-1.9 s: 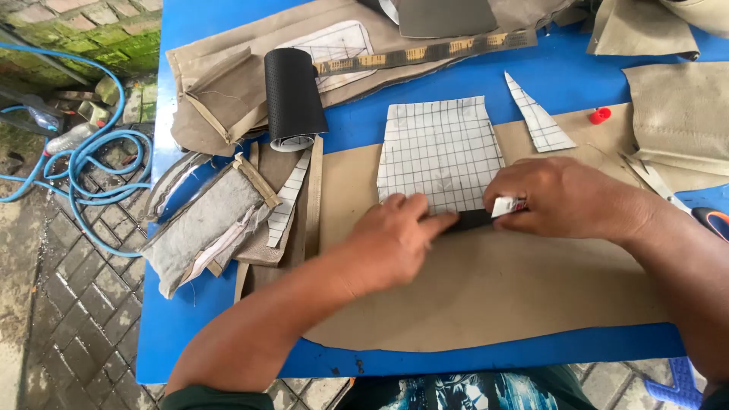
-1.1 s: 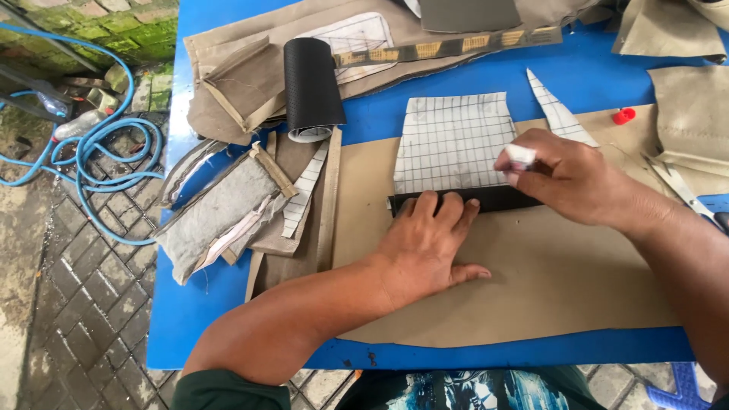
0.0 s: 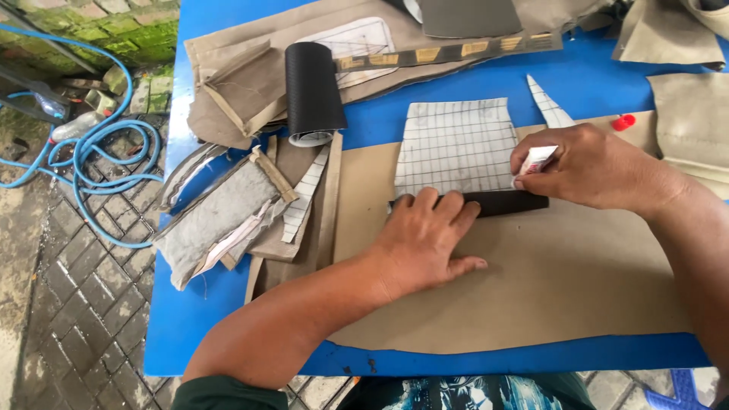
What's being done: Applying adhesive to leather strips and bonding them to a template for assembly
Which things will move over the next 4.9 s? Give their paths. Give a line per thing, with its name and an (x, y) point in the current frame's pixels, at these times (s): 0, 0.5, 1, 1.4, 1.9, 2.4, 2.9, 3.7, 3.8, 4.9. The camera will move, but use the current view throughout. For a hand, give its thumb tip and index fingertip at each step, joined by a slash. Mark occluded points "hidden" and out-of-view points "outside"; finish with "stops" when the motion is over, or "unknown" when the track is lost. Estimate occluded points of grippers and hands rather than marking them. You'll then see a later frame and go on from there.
black leather sheet with white grid backing: (461, 159) (459, 153) (459, 147) (456, 176) (462, 176) (476, 147) (458, 173) (460, 163) (462, 164) (452, 192)
small white glue tube: (534, 163) (520, 188) (512, 196) (513, 223) (537, 143) (412, 181) (524, 163) (504, 181) (513, 187) (493, 160)
left hand: (483, 266)/(474, 204) (446, 212)/(461, 192) (432, 182)/(427, 193) (472, 259)/(468, 202) (495, 295)/(464, 203) (481, 293)/(464, 210) (478, 267)/(465, 198) (412, 191)/(429, 201) (444, 209)/(432, 200) (496, 297)/(464, 204)
right hand: (518, 186)/(517, 176) (508, 207)/(497, 189) (523, 190)/(495, 176) (521, 219)/(498, 206) (514, 163)/(506, 161) (400, 202)/(396, 189) (507, 177)/(505, 175) (519, 170)/(497, 174) (509, 202)/(499, 172) (476, 178)/(472, 165)

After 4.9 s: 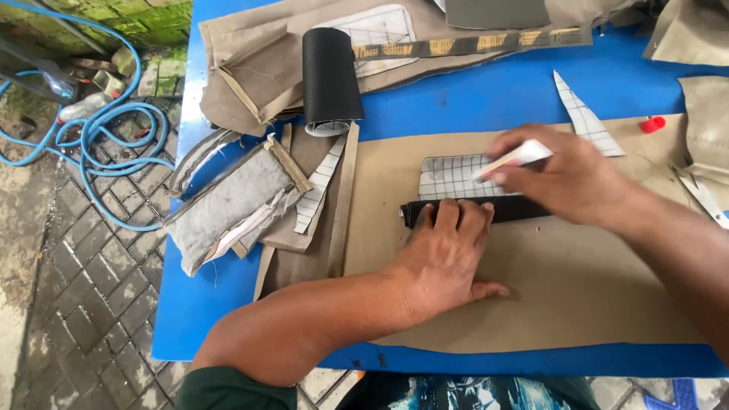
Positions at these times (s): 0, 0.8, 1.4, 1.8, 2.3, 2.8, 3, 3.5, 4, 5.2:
black leather sheet with white grid backing: (469, 189) (482, 186) (491, 179) (481, 177) (473, 180) (460, 180) (479, 177) (473, 182) (481, 185) (483, 186)
small white glue tube: (515, 158) (552, 161) (542, 173) (531, 177) (532, 139) (489, 142) (551, 129) (498, 176) (532, 188) (525, 180)
left hand: (509, 298)/(482, 202) (506, 279)/(489, 196) (456, 194)/(477, 171) (486, 233)/(481, 181) (495, 261)/(476, 184) (495, 260)/(474, 188) (492, 256)/(474, 187) (485, 251)/(472, 189) (417, 198)/(432, 206) (458, 189)/(446, 189)
right hand: (495, 176)/(492, 162) (538, 178)/(533, 177) (527, 193)/(520, 167) (543, 172)/(516, 165) (516, 146)/(512, 136) (464, 157)/(461, 149) (540, 147)/(539, 148) (502, 166)/(505, 177) (548, 183)/(515, 183) (525, 198)/(514, 175)

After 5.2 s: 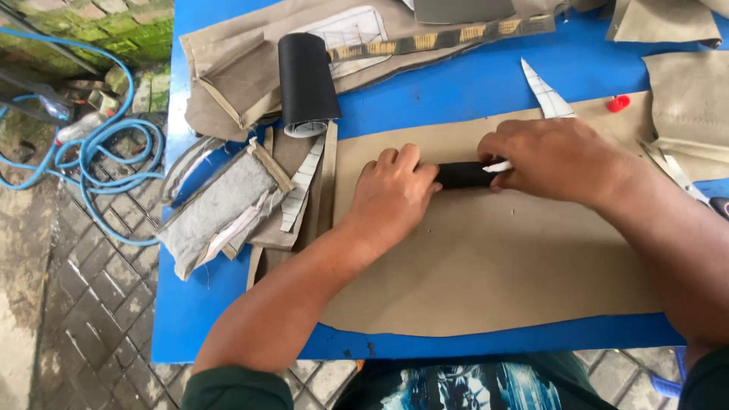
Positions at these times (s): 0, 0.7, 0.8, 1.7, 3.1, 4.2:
black leather sheet with white grid backing: (458, 175) (471, 201) (471, 202) (460, 161) (440, 168) (452, 151)
small white glue tube: (498, 167) (509, 167) (506, 171) (545, 72) (505, 132) (453, 206)
left hand: (434, 181)/(423, 181) (455, 222)/(450, 192) (453, 220)/(455, 193) (451, 236)/(436, 219) (459, 250)/(460, 266) (402, 276)/(447, 233)
right hand: (498, 185)/(487, 163) (490, 202)/(488, 178) (487, 197)/(485, 183) (515, 76)/(508, 63) (494, 154)/(502, 125) (444, 225)/(427, 220)

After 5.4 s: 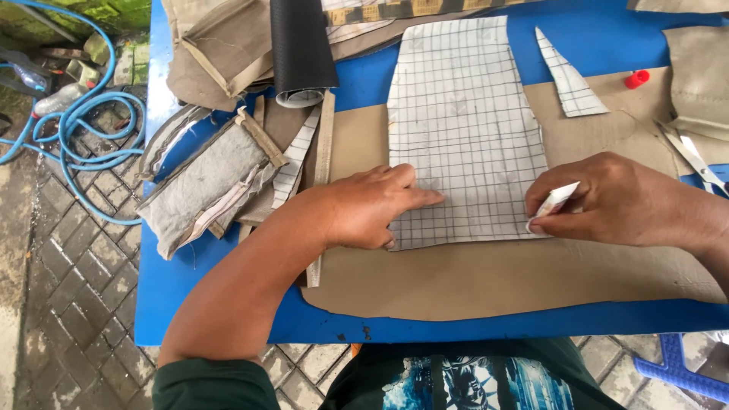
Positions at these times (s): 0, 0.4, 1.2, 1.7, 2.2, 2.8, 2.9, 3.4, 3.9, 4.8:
black leather sheet with white grid backing: (461, 137) (463, 132) (461, 122) (460, 115) (459, 117) (460, 120) (463, 118) (461, 108) (470, 139) (473, 128)
small white glue tube: (554, 203) (537, 217) (533, 185) (448, 150) (475, 156) (534, 189) (541, 183) (526, 189) (536, 218) (431, 182)
left hand: (387, 243)/(443, 196) (414, 230)/(411, 225) (451, 260)/(485, 197) (489, 299)/(476, 198) (491, 288)/(484, 194) (479, 257)/(484, 193) (447, 230)/(470, 187) (436, 189)/(427, 185) (482, 269)/(479, 206) (494, 308)/(469, 209)
right hand: (535, 227)/(527, 217) (528, 263)/(513, 227) (524, 211)/(524, 177) (432, 168)/(428, 163) (461, 177)/(463, 175) (522, 223)/(517, 195) (539, 193)/(515, 180) (528, 192)/(508, 171) (543, 220)/(520, 205) (414, 199)/(410, 184)

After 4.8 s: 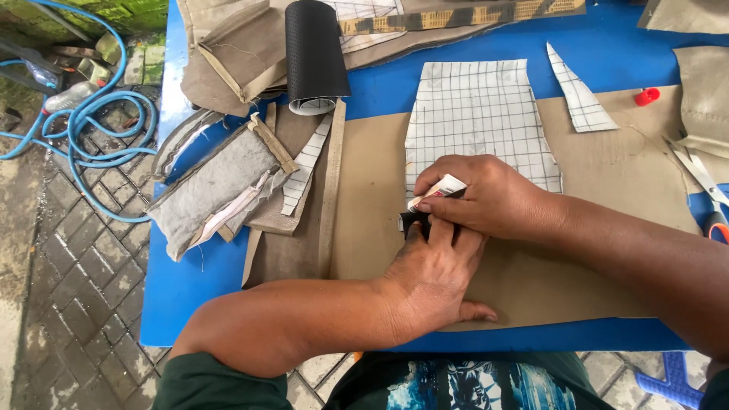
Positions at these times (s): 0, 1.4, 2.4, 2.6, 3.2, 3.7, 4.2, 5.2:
black leather sheet with white grid backing: (481, 139) (478, 135) (480, 151) (480, 150) (474, 147) (474, 147) (478, 138) (478, 164)
small white glue tube: (439, 191) (543, 192) (556, 166) (534, 171) (499, 170) (542, 199) (540, 189) (526, 169)
left hand: (498, 318)/(475, 219) (440, 184)/(446, 193) (500, 296)/(491, 204) (500, 304)/(484, 206) (497, 288)/(497, 199) (484, 256)/(490, 200) (430, 180)/(439, 198) (504, 311)/(490, 211)
right hand: (421, 208)/(417, 193) (538, 192)/(527, 184) (536, 185)/(531, 194) (518, 194)/(508, 175) (483, 188)/(478, 179) (534, 236)/(522, 205) (545, 185)/(525, 179) (531, 190)/(509, 177)

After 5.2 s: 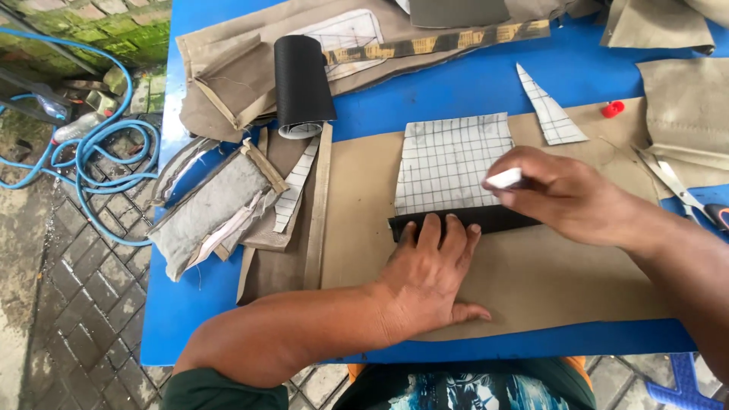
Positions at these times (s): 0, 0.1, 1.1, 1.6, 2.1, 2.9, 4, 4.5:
black leather sheet with white grid backing: (458, 177) (456, 175) (460, 174) (459, 166) (456, 157) (467, 192) (474, 189) (470, 176)
small white glue tube: (502, 180) (493, 190) (529, 160) (533, 192) (521, 179) (508, 179) (552, 176) (526, 182)
left hand: (490, 317)/(472, 221) (491, 313)/(472, 221) (485, 282)/(477, 209) (439, 221)/(462, 198) (436, 199)/(460, 187) (488, 308)/(471, 216) (467, 268)/(472, 213) (423, 180)/(435, 182)
right hand: (507, 200)/(487, 188) (497, 207)/(483, 184) (521, 175)/(517, 167) (516, 210)/(506, 195) (503, 199)/(501, 170) (504, 196)/(512, 196) (552, 187)/(532, 189) (519, 190)/(510, 176)

